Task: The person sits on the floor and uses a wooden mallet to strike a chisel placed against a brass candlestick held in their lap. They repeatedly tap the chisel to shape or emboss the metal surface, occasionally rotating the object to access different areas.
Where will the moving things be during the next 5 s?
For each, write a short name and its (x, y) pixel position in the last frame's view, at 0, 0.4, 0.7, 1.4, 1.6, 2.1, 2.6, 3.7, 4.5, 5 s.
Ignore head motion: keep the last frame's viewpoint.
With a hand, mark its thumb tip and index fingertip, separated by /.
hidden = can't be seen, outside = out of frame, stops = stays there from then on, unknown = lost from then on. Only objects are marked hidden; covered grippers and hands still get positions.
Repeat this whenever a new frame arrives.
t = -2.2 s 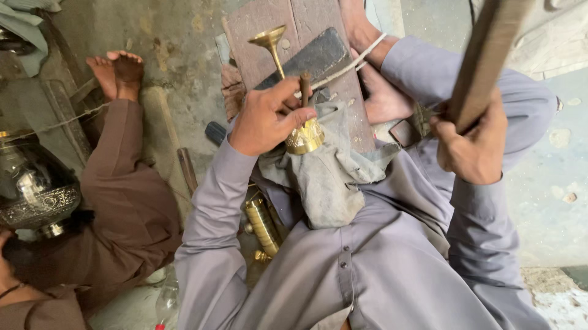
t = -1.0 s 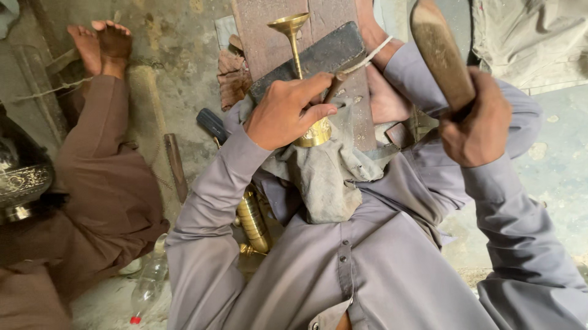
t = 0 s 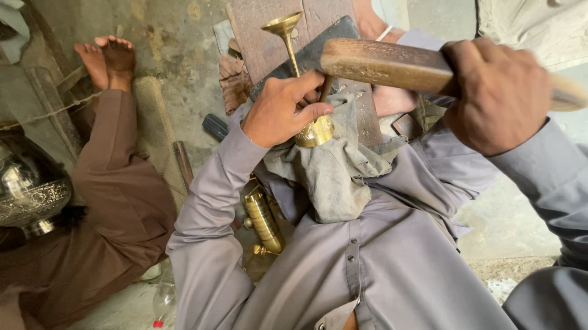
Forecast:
wooden mallet: (432, 73) (450, 41) (470, 40) (456, 34) (438, 37) (475, 35) (452, 27) (446, 29) (427, 29) (423, 29)
goblet-shaped brass candlestick: (309, 115) (311, 112) (310, 112) (311, 112) (313, 112) (315, 112) (317, 112) (322, 112) stops
left hand: (331, 109)/(321, 85) (332, 113)/(316, 94) (330, 108)/(315, 85) (330, 109)/(313, 90) (331, 111)/(316, 92) (331, 107)/(318, 87) (331, 110)/(321, 90) (334, 110)/(318, 93) stops
right hand: (460, 89)/(456, 59) (460, 76)/(453, 52) (463, 79)/(472, 34) (463, 64)/(466, 18) (454, 64)/(452, 45) (455, 70)/(458, 43) (456, 58)/(450, 39) (454, 58)/(457, 38) (454, 66)/(456, 45) (459, 63)/(462, 49)

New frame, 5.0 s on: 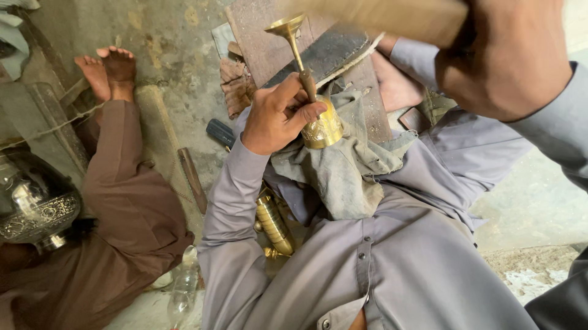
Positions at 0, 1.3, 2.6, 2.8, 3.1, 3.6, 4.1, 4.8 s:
wooden mallet: (409, 16) (394, 34) (394, 16) (407, 40) (428, 36) (416, 49) (424, 51) (512, 115)
small chisel: (310, 88) (307, 90) (304, 86) (305, 88) (328, 97) (329, 95) (331, 97) (251, 160)
goblet-shaped brass candlestick: (316, 114) (315, 114) (313, 110) (316, 110) (318, 110) (319, 113) (322, 114) (276, 131)
left hand: (324, 107)/(308, 94) (324, 105)/(303, 98) (317, 103)/(305, 95) (324, 104)/(311, 93) (339, 112)/(328, 94) (340, 111)/(328, 94) (343, 115)/(331, 97) (264, 157)/(257, 153)
right hand: (451, 47)/(452, 32) (449, 39)/(442, 17) (441, 25)/(438, 17) (461, 45)/(448, 14) (470, 51)/(467, 20) (459, 68)/(456, 40) (457, 73)/(463, 49) (483, 144)/(509, 131)

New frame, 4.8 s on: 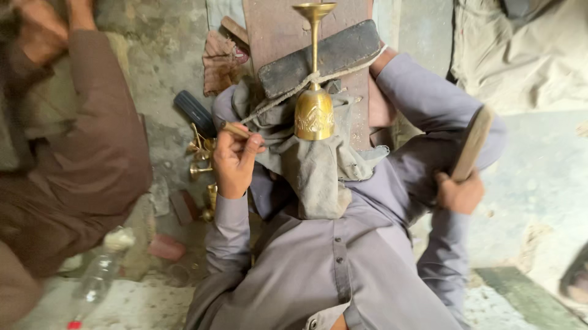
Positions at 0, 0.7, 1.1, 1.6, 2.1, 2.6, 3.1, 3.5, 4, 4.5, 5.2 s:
wooden mallet: (469, 151) (462, 152) (453, 154) (430, 147) (337, 27) (263, 70) (238, 75) (268, 74) (327, 46) (316, 64) (331, 71)
small chisel: (240, 133) (239, 155) (240, 145) (247, 108) (254, 102) (262, 101) (261, 103) (265, 107) (265, 98) (274, 103) (284, 109)
goblet-shaped brass candlestick: (314, 99) (314, 99) (314, 99) (314, 99) (280, 124) (281, 123) (278, 119) (277, 124) (279, 123) (283, 125) (288, 132)
left hand: (256, 133)/(247, 128) (248, 155)/(248, 150) (252, 146)/(233, 134) (267, 112)/(250, 102) (272, 107)/(258, 95) (275, 108)/(260, 100) (274, 107)/(261, 111) (277, 106)/(263, 104) (280, 108)/(266, 96) (286, 109)/(271, 104) (296, 114)/(281, 108)
right hand: (442, 170)/(463, 164) (431, 164)/(451, 158) (423, 170)/(443, 162) (406, 162)/(427, 149) (399, 50)/(368, 6) (341, 57)/(295, 33) (342, 56)/(294, 35) (353, 55)/(314, 41) (393, 34)/(358, 30) (399, 52)/(339, 23) (408, 67)/(357, 26)

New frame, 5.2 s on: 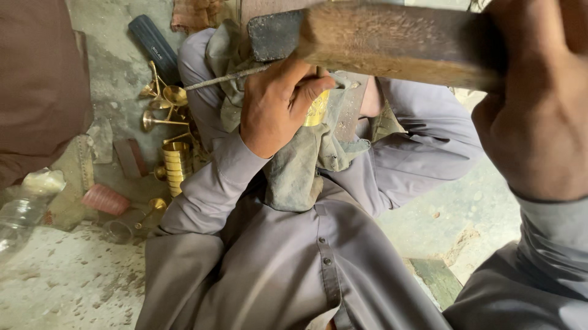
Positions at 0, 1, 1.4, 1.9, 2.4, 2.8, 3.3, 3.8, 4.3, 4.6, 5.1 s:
wooden mallet: (427, 48) (471, 55) (476, 78) (434, 87) (502, 84) (460, 95) (438, 158) (462, 124) (456, 90) (485, 81) (513, 87)
small chisel: (322, 72) (331, 71) (336, 76) (340, 81) (345, 85) (349, 87) (300, 43) (370, 65) (371, 72) stops
left hand: (335, 82)/(317, 70) (339, 92)/(324, 67) (338, 94)/(331, 67) (343, 99)/(337, 75) (347, 105)/(341, 80) (351, 106)/(352, 72) (314, 75)/(300, 59) (358, 89)/(365, 55) (358, 93)/(374, 59) (360, 89)/(371, 54) (359, 98)/(378, 52)
right hand: (522, 74)/(514, 3) (512, 87)/(507, 47) (506, 125)/(511, 77) (504, 118)/(498, 85) (503, 104)/(500, 71) (494, 116)/(499, 82) (403, 162)/(416, 155) (427, 155)/(454, 134) (443, 124)/(459, 96) (441, 122)/(469, 89) (457, 124)/(488, 94)

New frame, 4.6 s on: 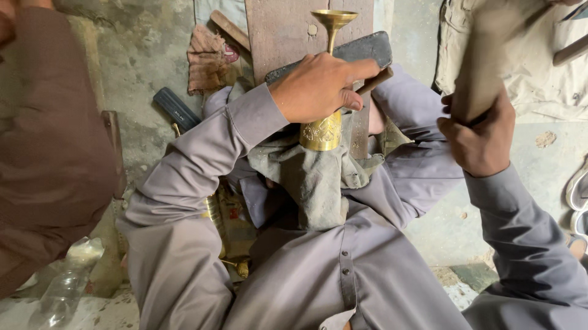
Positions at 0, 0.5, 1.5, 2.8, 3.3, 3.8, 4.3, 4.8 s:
wooden mallet: (480, 73) (507, 74) (490, 68) (505, 57) (491, 66) (490, 57) (466, 82) (506, 67)
small chisel: (372, 83) (371, 87) (373, 86) (366, 91) (354, 80) (365, 91) (349, 89) (355, 87)
left hand: (367, 102)/(371, 72) (368, 110)/(377, 68) (360, 100)/(367, 77) (356, 109)/(367, 81) (354, 102)/(349, 70) (356, 108)/(360, 84) (350, 105)/(341, 87) (351, 101)/(345, 84)
right hand: (448, 117)/(466, 83) (464, 116)/(485, 85) (444, 113)/(460, 87) (467, 99)/(481, 68) (475, 100)/(491, 67) (456, 97)/(461, 75) (474, 94)/(478, 77) (463, 99)/(486, 68)

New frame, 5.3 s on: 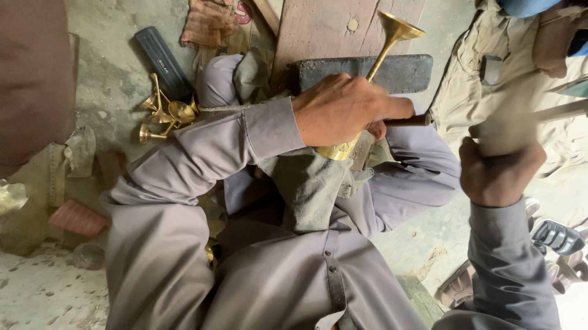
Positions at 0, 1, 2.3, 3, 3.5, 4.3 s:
wooden mallet: (508, 124) (492, 129) (469, 124) (471, 119) (483, 127) (519, 123)
small chisel: (406, 121) (406, 119) (392, 119) (382, 116) (377, 116) (372, 116)
left hand: (388, 110)/(405, 111) (392, 117)/(415, 105) (382, 121)/(402, 108) (371, 128)/(382, 106) (364, 127)/(381, 102) (366, 131)/(371, 111)
right hand: (473, 137)/(486, 127) (475, 138)/(494, 123) (484, 134)/(500, 117) (505, 152)/(510, 132) (485, 145)/(494, 135) (460, 142)/(490, 125)

